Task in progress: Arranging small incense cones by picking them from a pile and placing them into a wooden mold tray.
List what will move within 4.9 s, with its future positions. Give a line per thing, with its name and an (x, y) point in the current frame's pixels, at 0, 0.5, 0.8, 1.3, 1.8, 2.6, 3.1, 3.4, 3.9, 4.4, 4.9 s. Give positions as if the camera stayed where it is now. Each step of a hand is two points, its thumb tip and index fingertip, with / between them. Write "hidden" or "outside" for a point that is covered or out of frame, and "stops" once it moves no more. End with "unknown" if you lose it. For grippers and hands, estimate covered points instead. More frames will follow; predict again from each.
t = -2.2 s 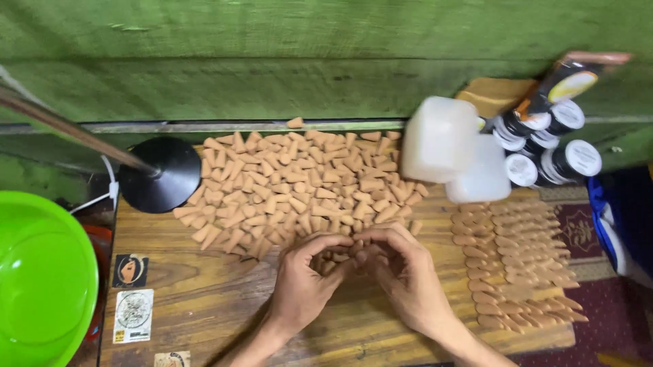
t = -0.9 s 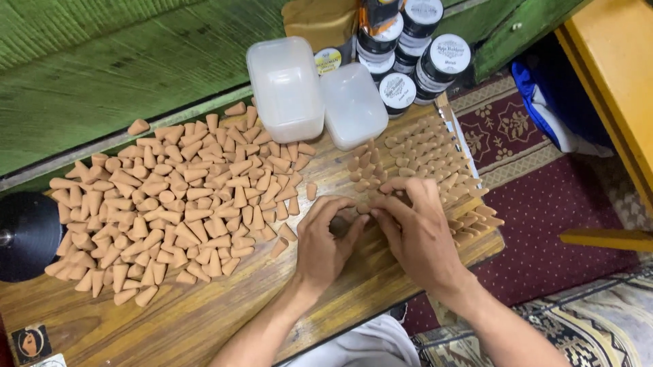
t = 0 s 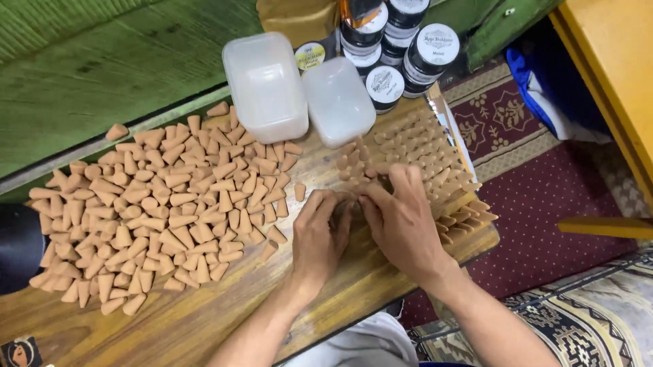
tan incense cone: hidden hidden hidden hidden hidden (144, 261) (157, 266) (155, 275) (166, 273) (141, 268) (110, 288)
left hand: (351, 205)/(354, 200) (349, 206)/(352, 198) (332, 225)/(334, 210) (163, 261)/(135, 249) (175, 248)/(154, 233) (145, 263)/(133, 253) (175, 277)/(155, 259) (173, 284)/(154, 264) (176, 285)/(163, 266) (141, 276)/(125, 268) (79, 318)/(53, 307)
right hand: (365, 197)/(362, 196) (360, 199)/(359, 191) (326, 216)/(321, 209) (214, 230)/(206, 218) (170, 239)/(165, 222) (157, 264)/(147, 259) (167, 269)/(151, 260) (164, 277)/(155, 271) (174, 280)/(169, 261) (157, 267)/(150, 254) (65, 316)/(61, 307)

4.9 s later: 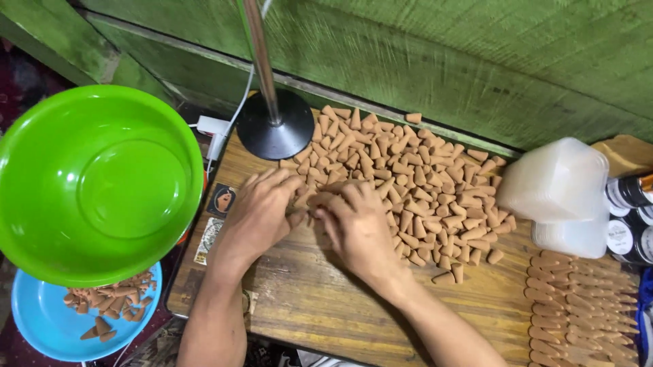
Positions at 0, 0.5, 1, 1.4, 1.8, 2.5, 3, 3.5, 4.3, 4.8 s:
tan incense cone: (370, 223) (343, 219) (314, 215) (383, 239) (511, 303) (567, 325) (553, 310) (553, 311) (568, 318) hidden
left hand: (302, 217)/(301, 197) (297, 214)/(295, 205) (315, 222)/(312, 218) (386, 245)/(386, 238) (512, 313)/(506, 279) (547, 330)/(556, 314) (534, 325)/(546, 309) (533, 323)/(542, 313) (534, 325)/(544, 309) (455, 294)/(469, 281)
right hand: (317, 213)/(317, 204) (307, 211)/(313, 207) (316, 223)/(319, 215) (382, 255)/(389, 244) (514, 314)/(513, 294) (595, 338)/(587, 332) (565, 324)/(563, 321) (562, 322)/(563, 323) (569, 326)/(579, 321) (498, 297)/(500, 293)

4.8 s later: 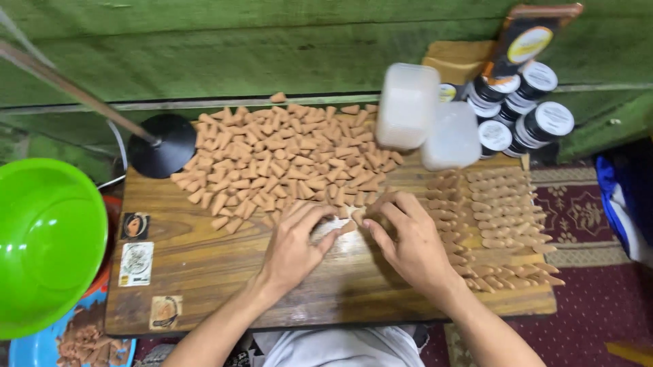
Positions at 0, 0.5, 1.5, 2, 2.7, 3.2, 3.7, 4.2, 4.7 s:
tan incense cone: hidden hidden hidden hidden (368, 239) (447, 235) (444, 233) stops
left hand: (336, 232)/(338, 215) (293, 227)/(283, 213) outside/(300, 357) (307, 258)/(308, 236) (365, 247)/(362, 230) (443, 246)/(444, 231) (438, 243)/(441, 233) (435, 244)/(436, 238) (435, 245)/(437, 238)
right hand: (365, 220)/(368, 217) (331, 220)/(341, 215) (331, 215)/(341, 212) (335, 212)/(347, 210) (377, 251)/(379, 238) (458, 240)/(456, 233) (452, 241)/(453, 237) stops

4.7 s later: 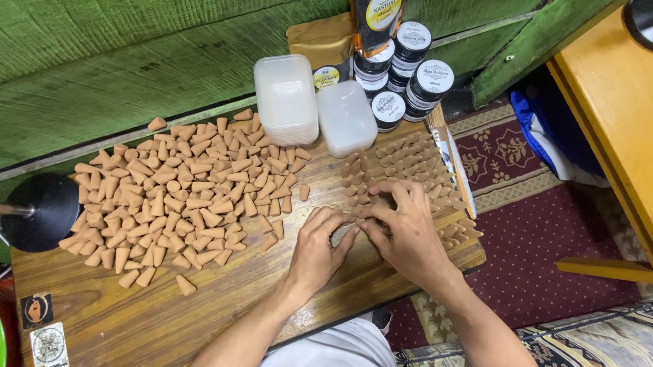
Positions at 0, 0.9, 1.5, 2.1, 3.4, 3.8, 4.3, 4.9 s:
tan incense cone: hidden hidden hidden hidden (183, 214) (256, 260) (360, 253) (363, 235)
left hand: (357, 232)/(356, 225) (358, 233)/(356, 226) (358, 233)/(357, 223) (226, 229)/(219, 216) (175, 225)/(171, 210) (258, 273)/(256, 254) (358, 261)/(359, 247) (360, 247)/(359, 236)
right hand: (364, 225)/(363, 220) (365, 221)/(370, 220) (363, 229)/(369, 219) (240, 228)/(242, 212) (181, 226)/(177, 209) (261, 269)/(258, 253) (369, 253)/(367, 248) (368, 239)/(369, 239)

